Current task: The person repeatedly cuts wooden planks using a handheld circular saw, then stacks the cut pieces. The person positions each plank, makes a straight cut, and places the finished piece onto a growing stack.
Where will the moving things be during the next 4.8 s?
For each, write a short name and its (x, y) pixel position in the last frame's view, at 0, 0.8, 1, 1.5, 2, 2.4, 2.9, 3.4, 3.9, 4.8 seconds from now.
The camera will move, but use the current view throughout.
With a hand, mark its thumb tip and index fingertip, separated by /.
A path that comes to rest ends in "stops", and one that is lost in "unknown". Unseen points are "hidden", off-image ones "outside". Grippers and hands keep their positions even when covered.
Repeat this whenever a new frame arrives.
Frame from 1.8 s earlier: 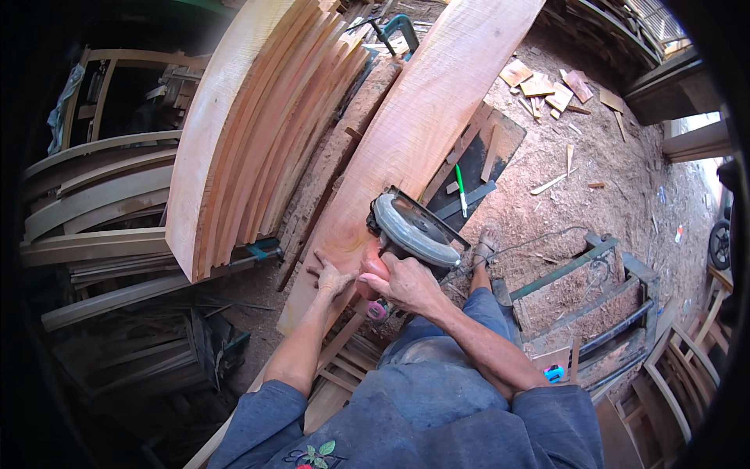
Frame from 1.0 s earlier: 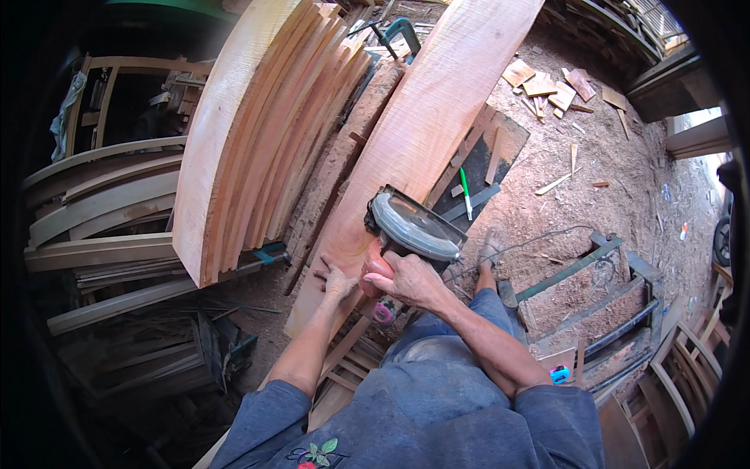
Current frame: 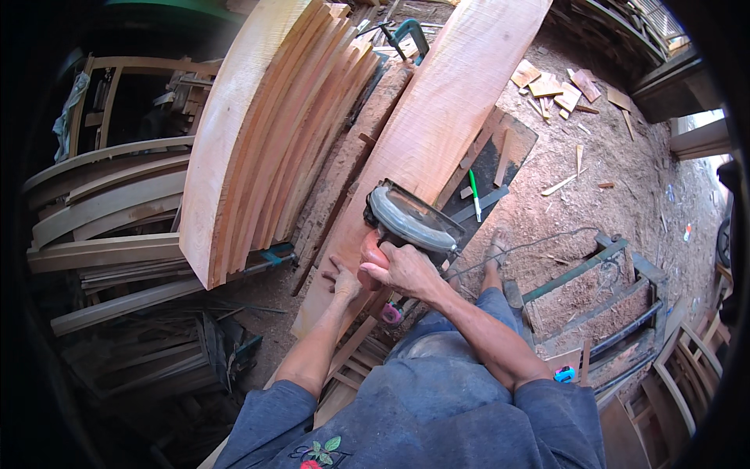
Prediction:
handheld circular saw: (404, 226) (393, 219) (390, 216) (382, 213) (378, 210) (374, 206) (364, 199) (354, 198) (497, 249) (534, 256)
wooden plank with yellowish end: (346, 254) (340, 259) (340, 260) (333, 269) (332, 271) (330, 273) (329, 274) (338, 273) (359, 255) (243, 303)
left hand: (357, 286)/(334, 258) (371, 282)/(345, 255) (372, 280)/(346, 252) (373, 280)/(345, 254) (376, 286)/(349, 259) (377, 286)/(345, 265) (382, 281)/(338, 264) (385, 281)/(341, 257) (370, 257)/(332, 241) (250, 344)/(245, 336)
right hand: (365, 267)/(390, 263) (351, 257)/(377, 253) (348, 254)/(374, 250) (338, 246)/(365, 244) (331, 242)/(359, 241) (325, 238)/(354, 235) (315, 230)/(343, 226) (318, 230)/(344, 224) (483, 258)/(493, 252) (538, 247)/(531, 239)

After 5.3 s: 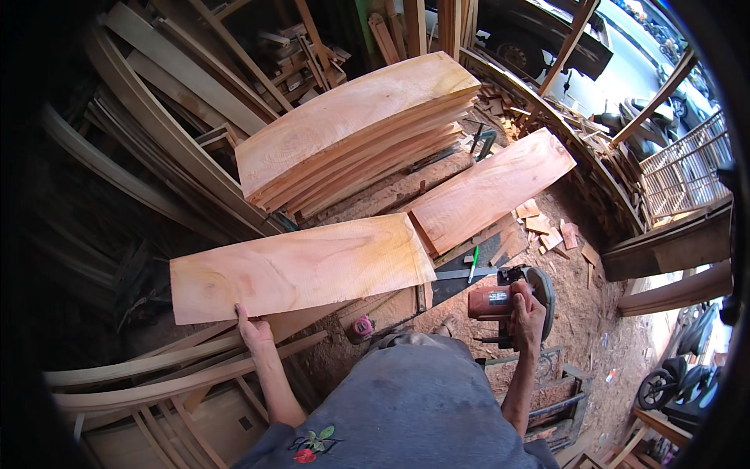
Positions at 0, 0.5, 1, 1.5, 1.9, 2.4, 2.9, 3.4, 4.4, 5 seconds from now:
handheld circular saw: (513, 303) (515, 313) (513, 314) (509, 323) (482, 315) (450, 281) (443, 274) (445, 272) (443, 268) (441, 265)
wooden plank with yellowish end: (305, 269) (354, 275) (364, 264) (359, 264) (358, 269) (360, 269) (359, 262) (360, 262) (361, 261) (352, 262)
left hand: (235, 303)/(238, 297) (310, 310)/(314, 308) (339, 276)/(334, 280) (368, 280)/(334, 251) (376, 284)/(340, 252) (372, 287)/(337, 254) (365, 288)/(330, 255) unknown
right hand: (518, 293)/(513, 292) (517, 303)/(513, 302) (496, 307)/(498, 307) (495, 316)/(497, 312) (477, 313)/(474, 317) (428, 293)/(432, 297) (409, 281)/(417, 289) stops

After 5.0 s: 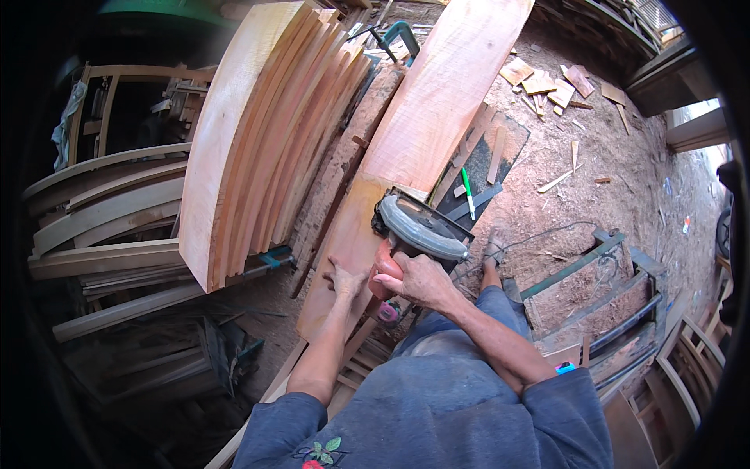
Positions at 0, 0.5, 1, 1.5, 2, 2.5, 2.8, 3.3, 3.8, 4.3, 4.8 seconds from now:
handheld circular saw: (416, 234) (412, 231) (399, 224) (387, 216) (380, 212) (370, 208) (365, 205) (354, 200) (337, 195) (370, 227) (645, 324)
wooden plank with yellowish end: (353, 246) (349, 246) (344, 250) (337, 256) (336, 261) (335, 266) (333, 266) (334, 270) (342, 271) (351, 259) (357, 233)
left hand: (369, 272)/(327, 257) (367, 270)/(328, 258) (359, 279)/(328, 257) (358, 281)/(333, 259) (362, 283)/(339, 256) (372, 277)/(349, 253) (376, 275)/(345, 253) (375, 273)/(341, 269) (380, 274)/(337, 258) (379, 269)/(333, 254) (369, 258)/(327, 243)
right hand: (378, 279)/(403, 272) (371, 274)/(396, 267) (359, 266)/(386, 259) (346, 257)/(375, 252) (341, 253)/(370, 249) (334, 248)/(362, 245) (328, 245)/(357, 242) (321, 237)/(349, 234) (306, 224)/(332, 220) (364, 254)/(381, 243) (631, 310)/(621, 299)

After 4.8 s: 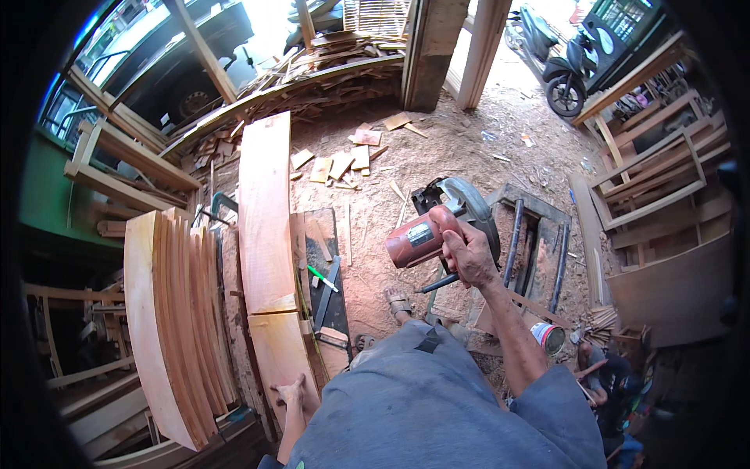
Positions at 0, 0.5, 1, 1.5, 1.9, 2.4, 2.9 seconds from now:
handheld circular saw: (448, 225) (561, 231) (543, 253) (541, 255) (541, 255) hidden hidden
wooden plank with yellowish end: (282, 363) (281, 362) (286, 368) (291, 373) (295, 378) (298, 386) (299, 385)
right hand: (445, 232)/(439, 235) (531, 249)/(539, 241) (516, 287)/(520, 285) (518, 283)/(519, 281) (499, 278)/(504, 274) (337, 297)/(342, 290) (302, 296)/(303, 287)

